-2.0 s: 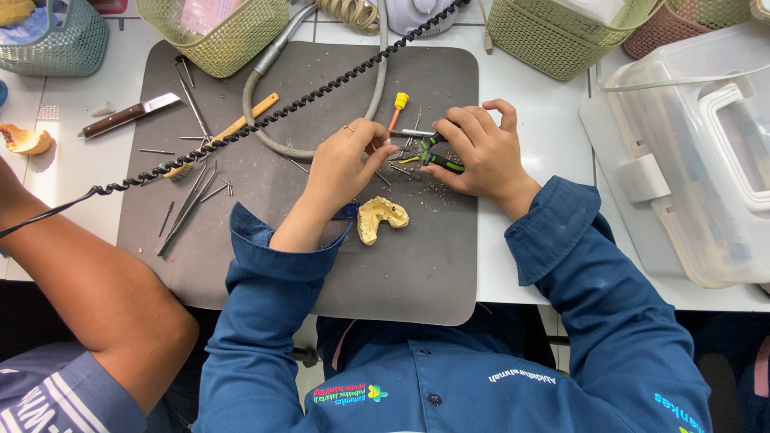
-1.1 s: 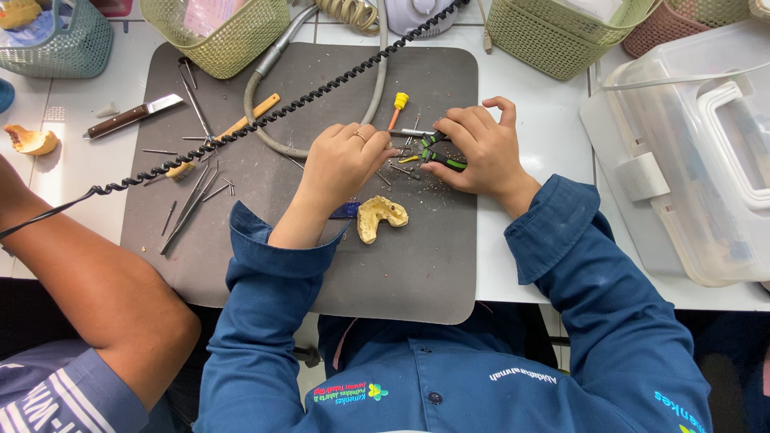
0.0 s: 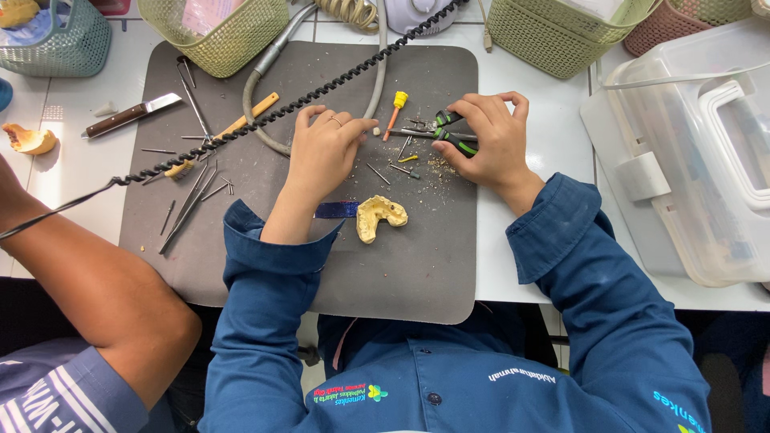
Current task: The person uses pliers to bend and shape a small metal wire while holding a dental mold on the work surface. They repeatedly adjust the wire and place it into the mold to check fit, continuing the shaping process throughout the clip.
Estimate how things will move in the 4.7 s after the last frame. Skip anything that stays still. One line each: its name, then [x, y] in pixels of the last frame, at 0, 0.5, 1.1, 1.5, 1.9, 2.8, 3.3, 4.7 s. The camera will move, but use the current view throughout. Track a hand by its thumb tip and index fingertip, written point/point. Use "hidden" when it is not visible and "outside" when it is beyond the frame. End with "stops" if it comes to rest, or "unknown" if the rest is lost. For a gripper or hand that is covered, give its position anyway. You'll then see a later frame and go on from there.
green and black pliers: [440, 129] [440, 131] [438, 131] [444, 124] [484, 136] [474, 150] [467, 156] [452, 121]
left hand: [362, 136]/[372, 124] [356, 158]/[373, 132] [382, 154]/[391, 136] [383, 156]/[399, 143] [404, 165]/[407, 146] [418, 158]/[415, 141] [410, 150]/[413, 137] [423, 137]/[417, 123]
right hand: [434, 145]/[454, 112] [433, 149]/[452, 114] [432, 149]/[451, 113] [438, 141]/[456, 102] [477, 149]/[496, 118] [477, 162]/[479, 139] [474, 169]/[471, 144] [429, 126]/[432, 117]

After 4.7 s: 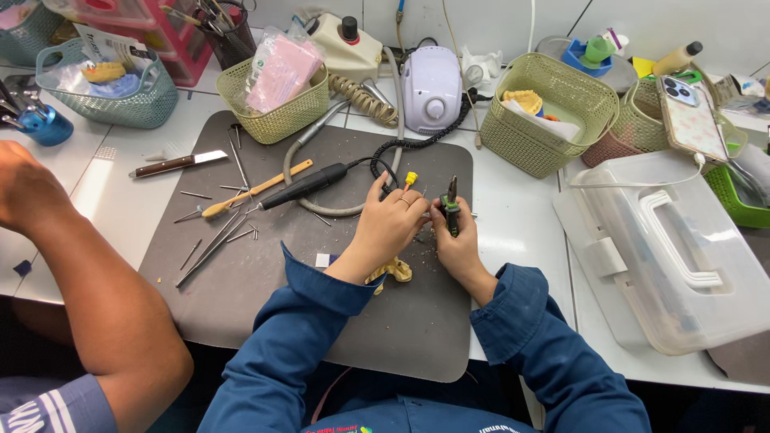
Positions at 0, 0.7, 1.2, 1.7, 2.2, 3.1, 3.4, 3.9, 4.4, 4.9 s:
left hand: [428, 217]/[424, 206] [416, 210]/[417, 207] [411, 195]/[412, 191] [419, 205]/[420, 204] [415, 205]/[421, 202] [415, 204]/[420, 203] [405, 193]/[418, 201] stops
right hand: [432, 209]/[435, 202] [431, 219]/[432, 208] [449, 219]/[461, 195] [442, 218]/[461, 196] stops

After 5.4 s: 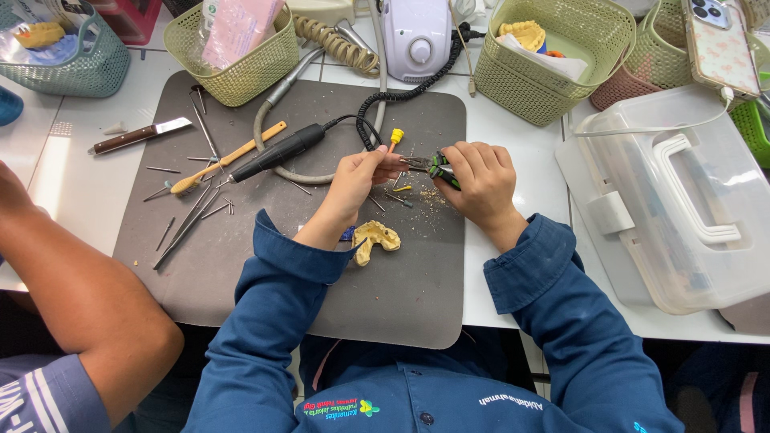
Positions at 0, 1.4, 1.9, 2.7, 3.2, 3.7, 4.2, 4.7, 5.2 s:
green and black pliers: [438, 167] [433, 148] [429, 140] [437, 135] [440, 133] [441, 142] [436, 166] stops
small tooth-like dental piece with wire: [403, 160] hidden hidden hidden hidden hidden [368, 147] [395, 160] [390, 159]
left hand: [384, 144]/[405, 156] [377, 118]/[396, 118] [369, 113]/[387, 114] [374, 113]/[387, 107] unknown
right hand: [435, 173]/[446, 151] [430, 153]/[443, 135] [429, 149]/[438, 127] [434, 144]/[443, 125] [435, 141]/[445, 125] [438, 148]/[445, 130] [434, 176]/[444, 153] [434, 179]/[442, 156] [434, 177]/[441, 160]

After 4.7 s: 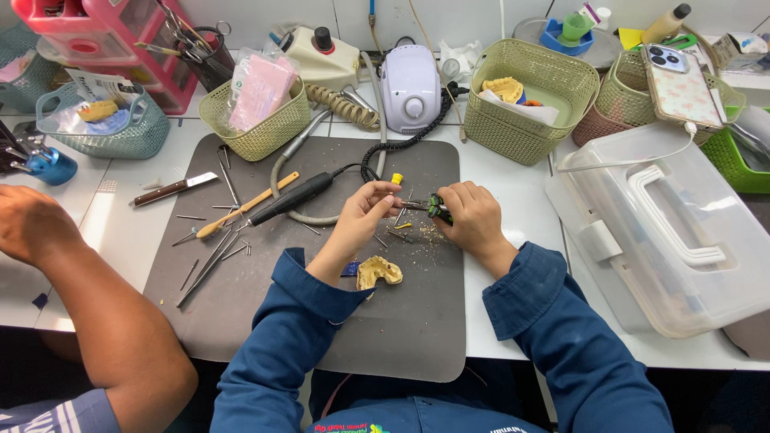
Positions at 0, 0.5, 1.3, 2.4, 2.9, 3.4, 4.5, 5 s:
green and black pliers: [434, 207] [433, 209] [436, 208] [453, 182] [452, 182] [452, 181] [452, 182] [432, 203]
small tooth-like dental piece with wire: [398, 201] [393, 200] [382, 202] hidden hidden hidden hidden [394, 199]
left hand: [393, 194]/[401, 185] [390, 193]/[398, 183] [375, 203]/[379, 192] [380, 210]/[380, 195] [371, 202]/[372, 190] [361, 218]/[359, 211] [379, 199]/[377, 194] [391, 201]/[397, 193]
right hand: [436, 217]/[441, 196] [436, 215]/[441, 199] [439, 219]/[444, 205] [451, 188]/[458, 170] [449, 188]/[453, 170] [449, 197]/[456, 154] [451, 195]/[455, 160] [437, 212]/[435, 186]

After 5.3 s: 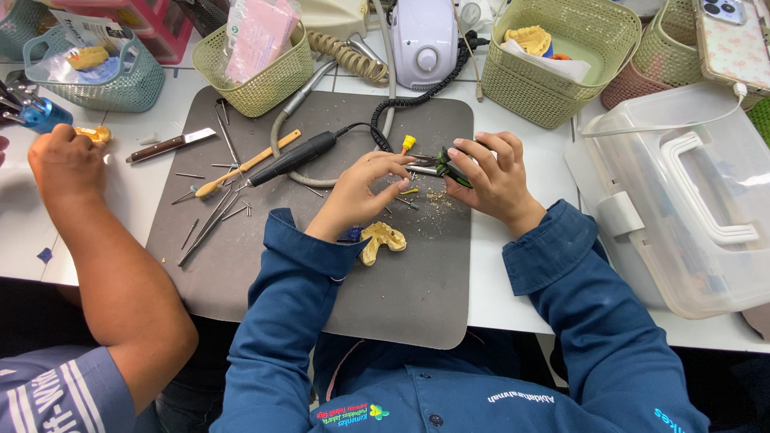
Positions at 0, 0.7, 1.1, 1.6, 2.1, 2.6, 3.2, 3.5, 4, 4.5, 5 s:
green and black pliers: [443, 166] [440, 166] [439, 166] [437, 165] [435, 147] [431, 144] [428, 139] [441, 134] [448, 153] [444, 163] [446, 157]
left hand: [405, 186]/[407, 176] [403, 188]/[401, 181] [404, 189]/[402, 182] [404, 187]/[402, 179] [405, 165]/[403, 158] [408, 161]/[403, 156] [403, 155]/[398, 149] [401, 157]/[396, 149] [389, 149]/[397, 145] [385, 154]/[398, 154] [374, 150]/[384, 152]
right hand: [442, 174]/[449, 152] [441, 172]/[444, 150] [444, 169]/[441, 150] [444, 174]/[442, 150] [436, 158]/[439, 128] [436, 156]/[440, 128] [432, 149]/[437, 119] [444, 149]/[453, 116] [449, 165]/[461, 136] [445, 175]/[457, 148] [448, 170]/[457, 146]

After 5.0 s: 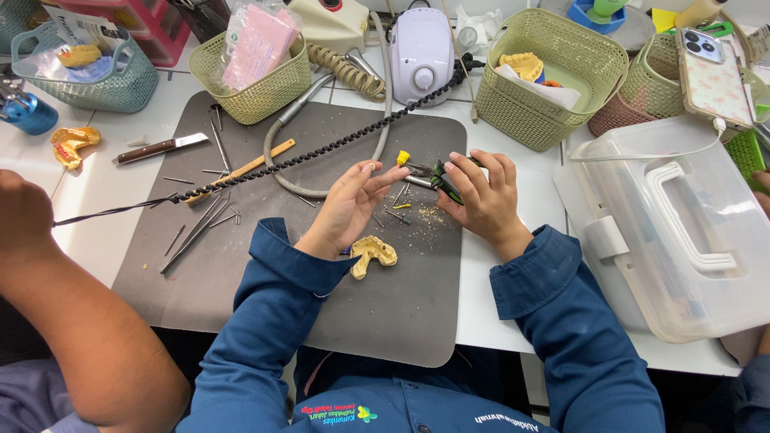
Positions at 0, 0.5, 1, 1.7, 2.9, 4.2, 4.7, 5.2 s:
green and black pliers: [438, 177] [438, 178] [433, 184] [460, 132] [440, 185] [431, 170] stops
left hand: [367, 166]/[377, 168] [376, 170]/[385, 170] [394, 188]/[396, 180] [454, 249]/[451, 244] [379, 169]/[372, 155] [376, 156]/[379, 157] [379, 159]/[380, 157] [383, 162]/[382, 158]
right hand: [440, 189]/[449, 166] [437, 189]/[452, 167] [434, 193]/[449, 174] [453, 148]/[489, 114] [438, 189]/[445, 161] [425, 177]/[434, 151] stops

